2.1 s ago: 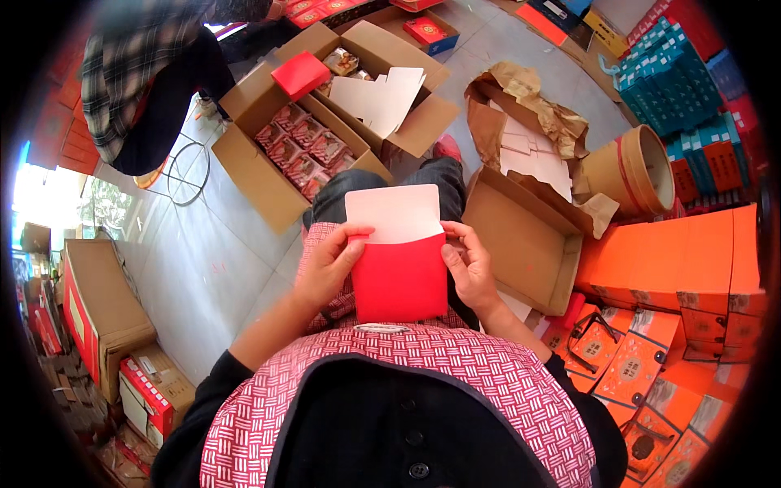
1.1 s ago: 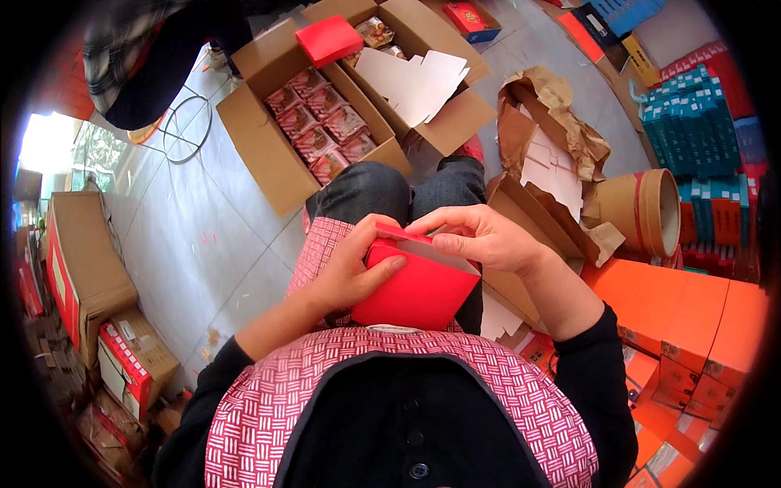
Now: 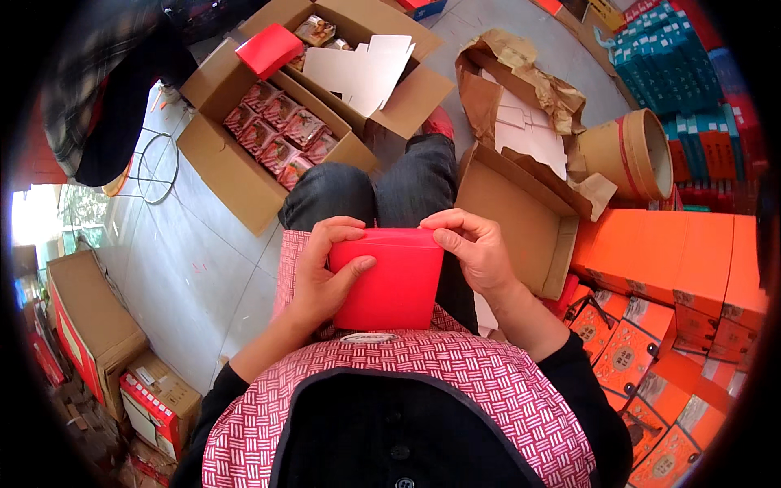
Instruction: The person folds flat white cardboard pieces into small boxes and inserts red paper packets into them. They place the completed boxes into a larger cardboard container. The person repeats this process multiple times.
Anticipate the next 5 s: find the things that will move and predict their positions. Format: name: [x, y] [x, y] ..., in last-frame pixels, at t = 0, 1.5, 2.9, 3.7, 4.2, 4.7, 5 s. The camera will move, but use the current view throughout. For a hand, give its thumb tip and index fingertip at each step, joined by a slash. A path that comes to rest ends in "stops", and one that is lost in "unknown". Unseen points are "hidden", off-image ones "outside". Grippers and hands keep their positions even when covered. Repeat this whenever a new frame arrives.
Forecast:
small red gift box: [386, 278] [370, 268] [274, 51] [318, 86] [415, 175] hidden hidden
red and white folding gift box: [360, 73] [360, 73] [412, 29] [368, 152] [412, 248] [403, 280] [389, 288]
left hand: [368, 261]/[359, 237] [348, 234]/[339, 219] [249, 64]/[229, 70] [333, 213]/[334, 196] [405, 333]/[376, 281] [387, 294]/[376, 241] [375, 285]/[360, 244]
right hand: [437, 230]/[430, 226] [441, 255]/[428, 231] [463, 55]/[460, 51] [558, 206]/[564, 184] [443, 323]/[433, 308] [416, 218]/[421, 223] [396, 248]/[380, 245]

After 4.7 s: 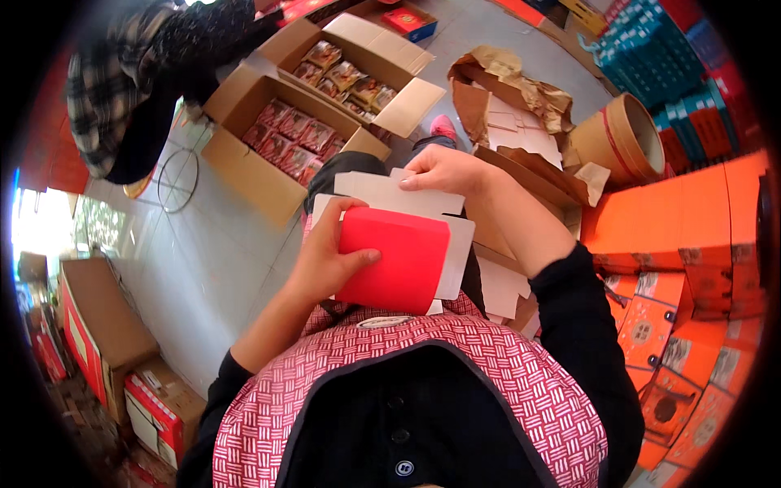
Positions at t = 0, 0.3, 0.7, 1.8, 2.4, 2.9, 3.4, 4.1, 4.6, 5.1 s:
red and white folding gift box: [393, 250] [370, 245] [358, 233] [328, 242] [355, 220] [365, 224] [366, 228] [365, 236] [373, 234] [351, 248]
left hand: [374, 255]/[362, 204] [364, 248]/[351, 213] [356, 245]/[342, 206] [338, 239]/[345, 232] [328, 200]/[313, 166] [323, 182]/[340, 173] [334, 199]/[346, 191] [337, 207]/[344, 195] [360, 207]/[360, 196] [372, 210]/[370, 177]
right hand: [398, 185]/[406, 195] [374, 196]/[364, 203] [382, 197]/[368, 192] [377, 240]/[345, 216] [420, 210]/[413, 185] [413, 189]/[410, 175] [378, 185]/[377, 181] [381, 194]/[364, 191] [419, 191]/[408, 186] [400, 220]/[394, 206]

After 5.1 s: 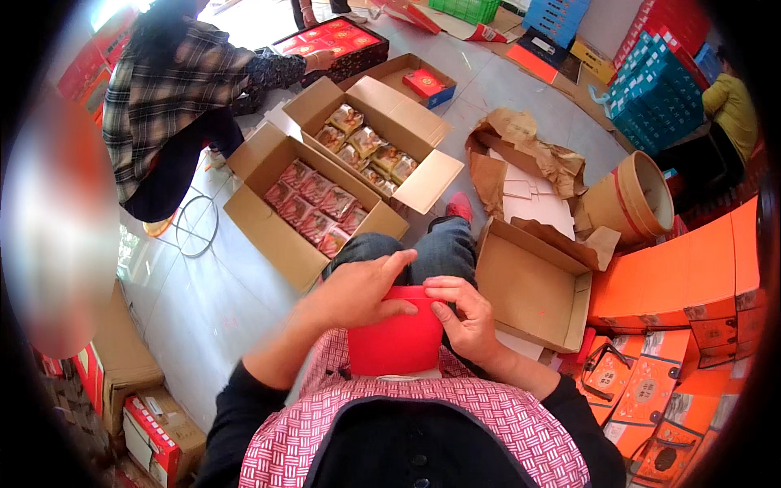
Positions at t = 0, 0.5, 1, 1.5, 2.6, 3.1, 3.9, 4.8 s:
red and white folding gift box: [394, 332] [337, 257] [295, 193] [315, 158] [423, 370] [416, 351] [419, 336] [425, 338]
gold wrapped mooncake packet: hidden hidden [382, 160] [363, 83] hidden hidden hidden hidden
left hand: [411, 296]/[409, 265] [314, 229]/[316, 205] [253, 182]/[264, 180] [270, 166]/[279, 156] [379, 367]/[373, 325] [378, 313]/[391, 312] [384, 309]/[386, 293] [412, 320]/[405, 307]
right hand: [435, 305]/[431, 294] [371, 185]/[363, 172] [360, 150]/[378, 157] [369, 77]/[387, 60] [463, 375]/[480, 335] [469, 324]/[466, 313] [423, 306]/[411, 294] [467, 297]/[459, 289]

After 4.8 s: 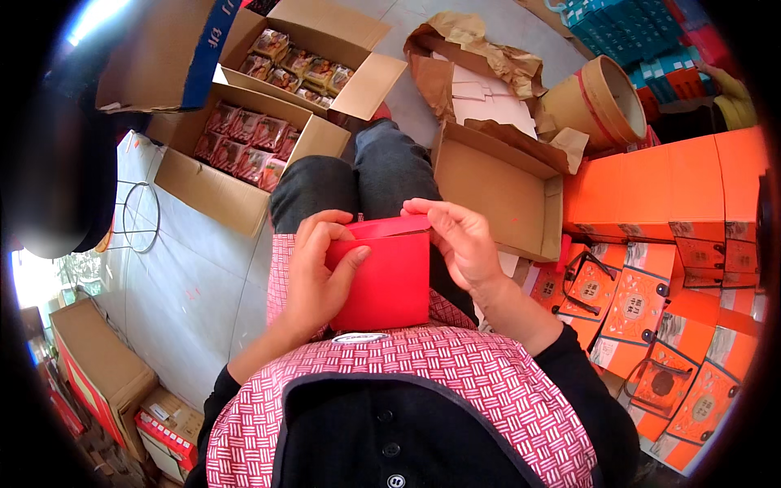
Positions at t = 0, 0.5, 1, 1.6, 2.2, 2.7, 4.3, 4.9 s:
red and white folding gift box: [381, 274] [385, 286] [367, 295] [367, 313] [380, 309] [346, 271] [311, 40] [318, 32]
left hand: [361, 254]/[349, 240] [400, 249]/[389, 240] [298, 248]/[338, 232] [323, 269]/[342, 265] [319, 242]/[341, 216] [322, 266]/[289, 211] [276, 76]/[264, 74] [302, 126]/[303, 107]
right hand: [423, 217]/[413, 208] [420, 226]/[412, 218] [429, 248]/[424, 240] [450, 248]/[428, 252] [448, 250]/[414, 254] [389, 260]/[376, 236] [333, 54]/[353, 49] [337, 36]/[343, 40]

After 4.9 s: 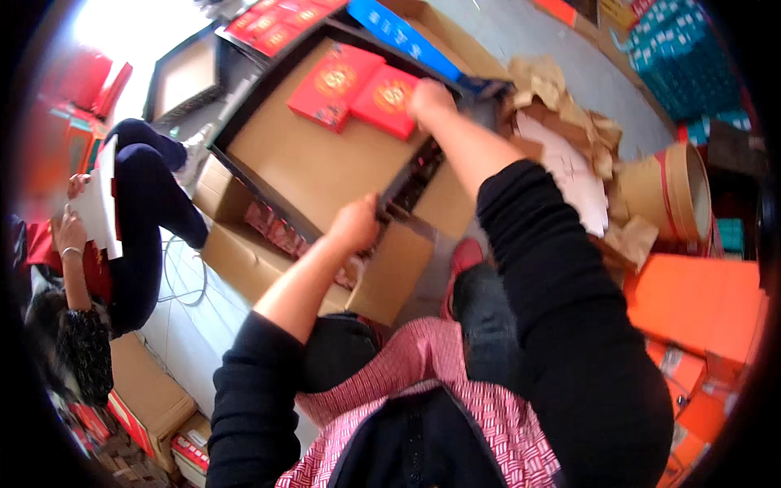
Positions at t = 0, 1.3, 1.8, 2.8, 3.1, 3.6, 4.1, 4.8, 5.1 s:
stack of flat red and white box blanks: [565, 171] [565, 171] [566, 168] [599, 297] [527, 455] [472, 445] [467, 475] [451, 437] [450, 431]
left hand: [374, 223]/[374, 196] [292, 358]/[278, 334] [293, 350]/[279, 327] [434, 343]/[405, 274] [388, 428]/[395, 373] [372, 404]/[367, 364] [336, 428]/[325, 400] [337, 394]/[330, 355] [327, 383]/[326, 357]
right hand: [413, 102]/[419, 107] [527, 145]/[536, 137] [531, 139]/[535, 137] [703, 333]/[705, 302] [635, 405]/[638, 375] [573, 380]/[572, 343] [577, 377]/[590, 324] [589, 345]/[568, 339] [567, 346]/[556, 342]

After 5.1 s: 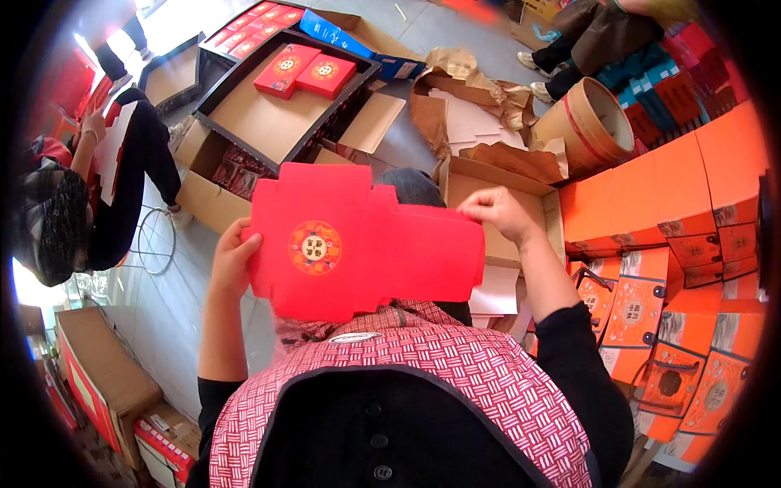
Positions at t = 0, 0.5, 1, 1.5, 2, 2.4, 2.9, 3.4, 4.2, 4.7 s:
stack of flat red and white box blanks: [354, 245] [347, 212] [361, 235] [298, 164] [327, 140] [342, 169] [378, 142] [333, 137] [339, 168] [320, 68]
left hand: [259, 234]/[262, 216] [239, 223]/[226, 198] [257, 231]/[232, 187] [301, 159]/[298, 142] [288, 206]/[282, 158] [271, 192]/[270, 158] [309, 267]/[321, 231] [318, 204]/[314, 168] [342, 213]/[337, 166] [306, 207]/[306, 175]
right hand: [469, 199]/[461, 203] [492, 236]/[491, 211] [494, 247]/[486, 230] [378, 276]/[353, 244] [436, 122]/[427, 89] [429, 159]/[420, 124] [465, 133]/[449, 95] [474, 147]/[486, 89] [448, 172]/[471, 128] [419, 108]/[415, 80]

